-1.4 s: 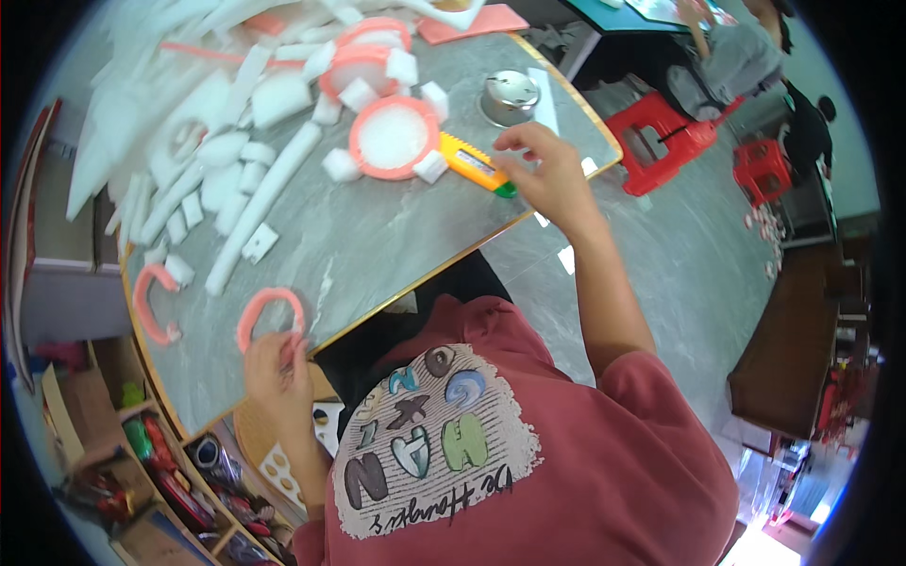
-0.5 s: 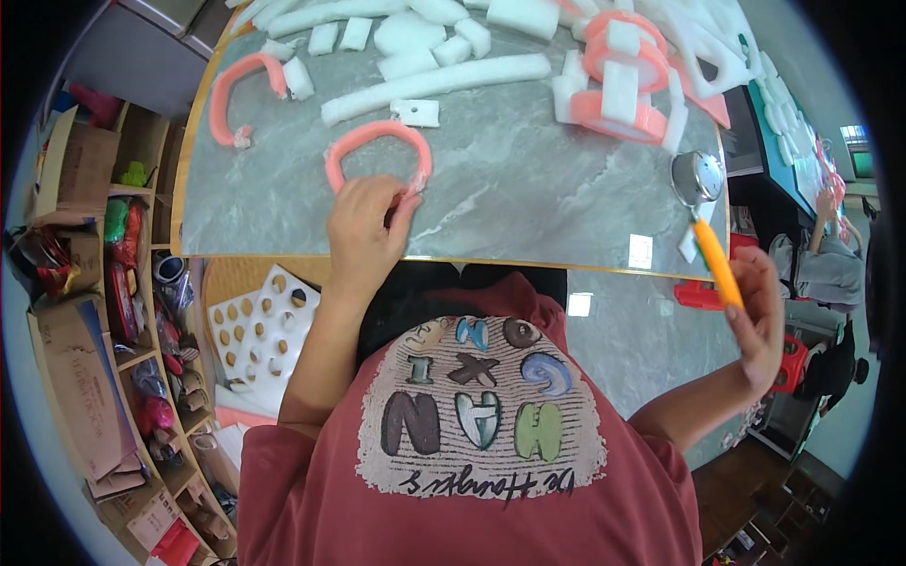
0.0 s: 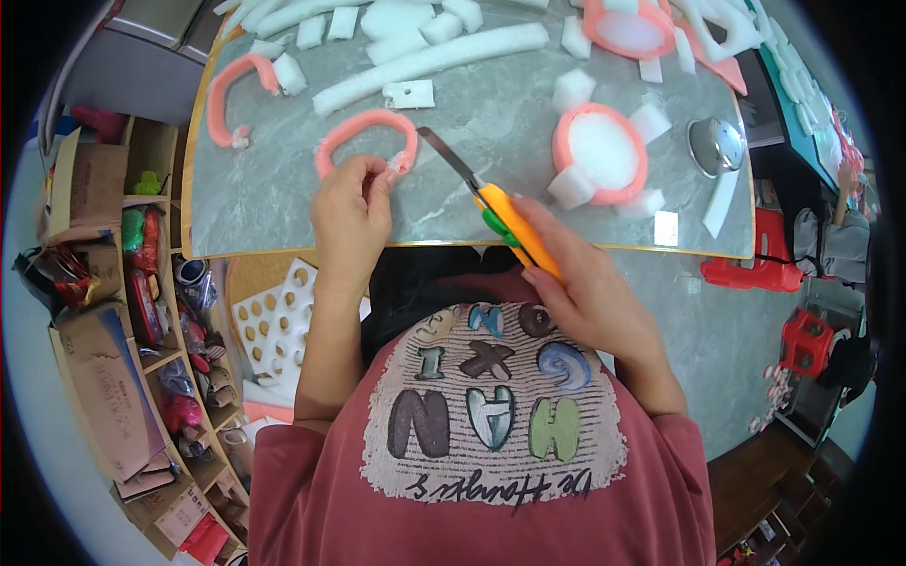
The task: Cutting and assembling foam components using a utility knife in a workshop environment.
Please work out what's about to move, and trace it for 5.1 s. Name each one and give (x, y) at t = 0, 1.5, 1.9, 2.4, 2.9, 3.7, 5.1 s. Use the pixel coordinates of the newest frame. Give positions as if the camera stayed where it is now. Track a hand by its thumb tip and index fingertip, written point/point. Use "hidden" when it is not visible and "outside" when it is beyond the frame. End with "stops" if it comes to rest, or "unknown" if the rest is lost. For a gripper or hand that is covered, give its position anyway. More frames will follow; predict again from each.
yellow utility knife: (512, 226) (468, 213) (449, 196) (451, 199) (452, 202) (457, 221) (682, 142)
pink foam loop: (367, 147) (356, 151) (354, 147) (356, 149) (355, 152) (360, 158) (334, 89)
left hand: (380, 174)/(376, 169) (381, 183)/(376, 182) (384, 182)/(379, 179) (385, 178)/(380, 175) (386, 176)/(380, 176) (386, 177)/(379, 180) (234, 85)/(251, 68)
right hand: (536, 274)/(525, 198) (495, 267)/(458, 200) (475, 248)/(440, 179) (473, 256)/(442, 184) (480, 255)/(451, 191) (487, 264)/(456, 203) (676, 179)/(698, 146)

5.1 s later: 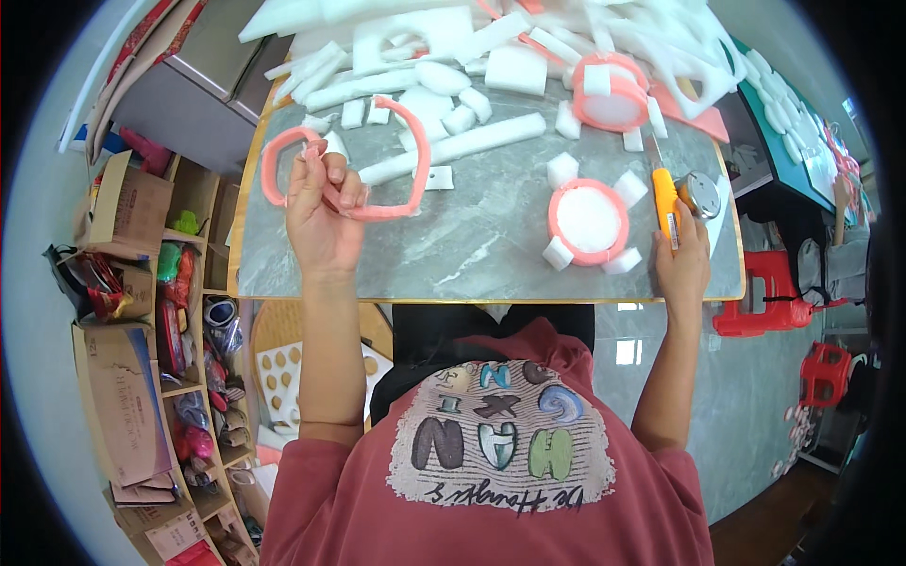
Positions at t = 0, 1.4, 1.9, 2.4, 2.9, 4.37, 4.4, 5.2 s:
pink foam loop: (379, 170) (335, 109) stops
pink foam ring with white disc: (587, 221) (457, 48) (505, 61) (507, 68) (505, 79) (503, 88) (504, 87) (500, 55)
small white foam block: (558, 253) (422, 91) (464, 106) (464, 107) (425, 98) hidden hidden hidden
small white foam block: hidden hidden hidden hidden (568, 84) (463, 109) (463, 108) (441, 113)
left hand: (304, 155)/(318, 145) (463, 93)/(427, 78) (493, 108)/(468, 98) (474, 113)/(468, 93) (446, 81)/(403, 50) (469, 111)/(465, 90) (469, 114)/(466, 91) (468, 105)/(451, 95)
right hand: (663, 237)/(681, 204) (480, 92)/(515, 66) (505, 82)/(512, 75) (517, 80)/(511, 88) (528, 83)/(522, 79) (527, 87)/(507, 89) (527, 87)/(506, 88) (511, 68)/(544, 47)

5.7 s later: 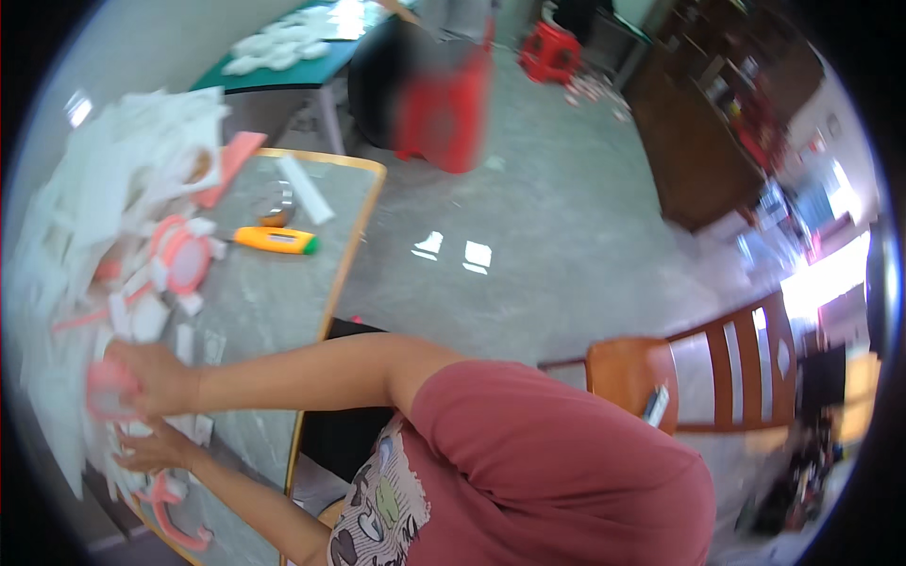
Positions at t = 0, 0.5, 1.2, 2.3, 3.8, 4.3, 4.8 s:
pink foam ring with white disc: (113, 389) (256, 353) (514, 267) (522, 254) (422, 290) (407, 297) (179, 318)
small white foam block: hidden hidden (484, 252) (499, 233) (392, 333) (370, 343) (184, 391)
small white foam block: hidden hidden (519, 241) (537, 229) (391, 276) (371, 286) (134, 347)
left hand: (135, 404)/(120, 426) (125, 393)/(111, 403) (426, 208)/(414, 195) (389, 304)/(393, 284) (415, 345)/(385, 308) (394, 351)/(360, 318) (195, 378)/(155, 368)
right hand: (131, 404)/(115, 364) (274, 366)/(265, 334) (517, 274)/(524, 264) (525, 257)/(527, 255) (437, 293)/(421, 273) (423, 304)/(404, 277) (197, 337)/(178, 305)

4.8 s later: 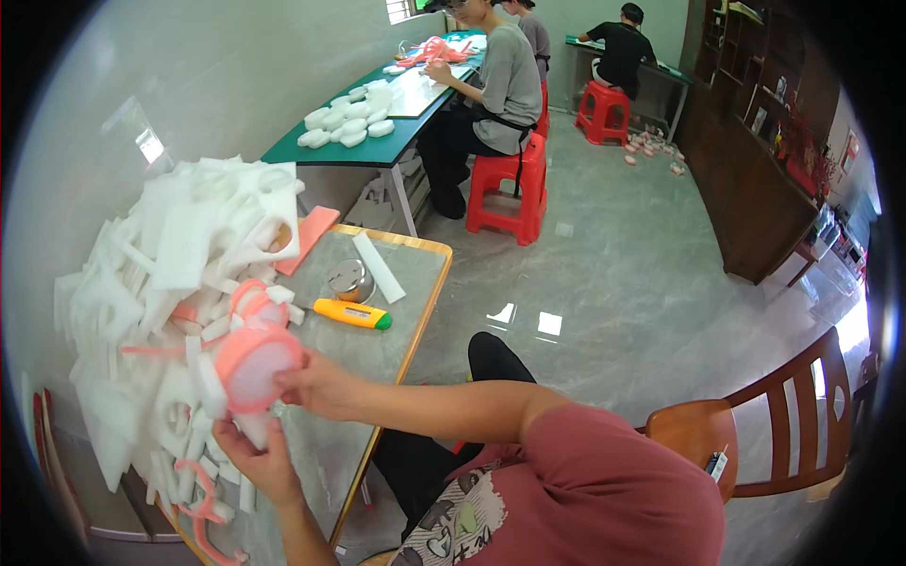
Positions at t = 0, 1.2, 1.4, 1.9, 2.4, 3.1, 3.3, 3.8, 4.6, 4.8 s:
pink foam ring with white disc: (259, 368) (206, 384) (195, 407) (209, 391) (203, 385) (202, 420) (202, 405) (197, 428) (204, 405) (202, 398)
small white foam block: (253, 429) (225, 434) (216, 452) (230, 435) (221, 438) hidden hidden hidden hidden hidden
small white foam block: (211, 385) (180, 407) (184, 418) (220, 360) hidden hidden hidden hidden (220, 445) (217, 448)
left hand: (267, 421)/(228, 405) (226, 430)/(209, 422) (220, 440)/(201, 447) (240, 428)/(214, 425) (205, 437)/(181, 442) (212, 449)/(194, 440) (201, 451)/(183, 442) (194, 459)/(196, 447) (222, 437)/(212, 430) (223, 437)/(212, 431)
right hand: (276, 387)/(258, 355) (212, 412)/(210, 409) (228, 437)/(232, 430) (216, 407)/(223, 405) (218, 365)/(219, 377) (213, 427)/(198, 409) (222, 403)/(201, 395) (217, 424)/(197, 376) (219, 403)/(219, 405) (219, 397)/(217, 396)

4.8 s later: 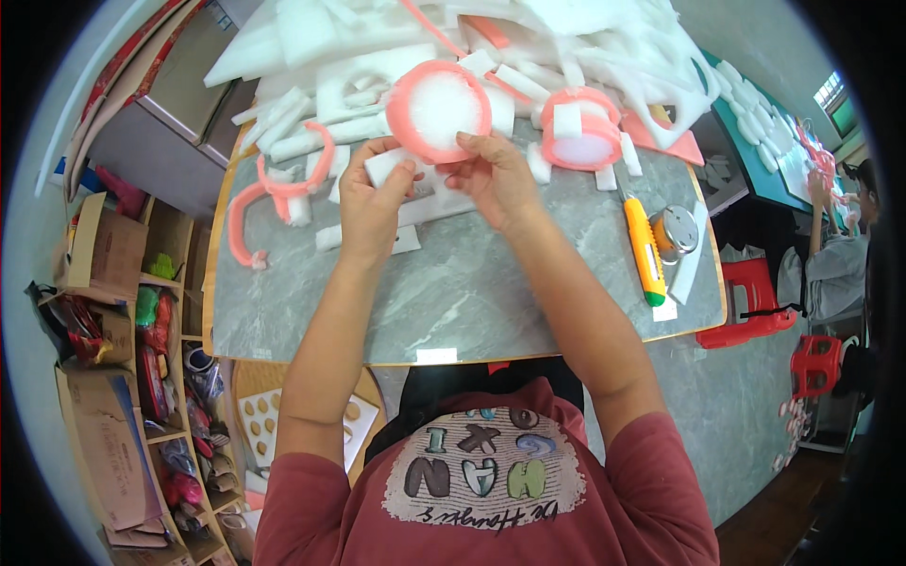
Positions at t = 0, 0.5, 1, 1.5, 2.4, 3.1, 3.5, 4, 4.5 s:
pink foam ring with white disc: (439, 112) (445, 154) (444, 152) (436, 154) (441, 146) (460, 136) (447, 147) (452, 137) (444, 167)
left hand: (411, 168)/(405, 148) (410, 168)/(407, 148) (410, 164)/(407, 148) (376, 144)/(370, 136) (415, 162)/(396, 150) (435, 166)/(414, 147) (432, 170)/(409, 160) (435, 169)/(407, 143) (418, 174)/(407, 133)
right hand: (462, 135)/(453, 129) (438, 162)/(444, 142) (436, 162)/(446, 155) (436, 160)/(425, 160) (446, 146)/(457, 120) (464, 130)/(470, 112) (435, 167)/(461, 130) (438, 153)/(466, 118) (445, 176)/(460, 120)

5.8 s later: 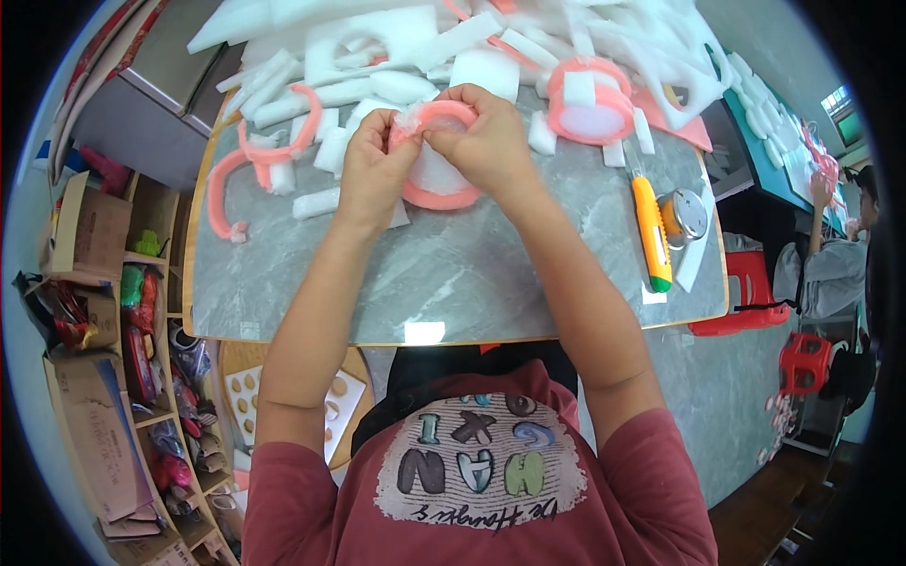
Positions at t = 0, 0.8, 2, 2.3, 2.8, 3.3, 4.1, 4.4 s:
pink foam ring with white disc: (443, 156) (446, 161) (445, 104) (426, 89) (431, 102) (425, 112) (436, 123) (463, 105)
left hand: (422, 135)/(415, 122) (428, 140)/(412, 140) (379, 99)/(419, 120) (386, 99)/(404, 92) (387, 108)/(386, 95) (393, 108)/(391, 103) (377, 95)/(402, 97) (454, 150)/(408, 107)
right hand: (431, 136)/(440, 113) (437, 137)/(435, 106) (443, 131)/(430, 116) (422, 151)/(432, 92) (429, 136)/(479, 95) (429, 140)/(473, 105) (432, 141)/(439, 97) (457, 115)/(472, 84)

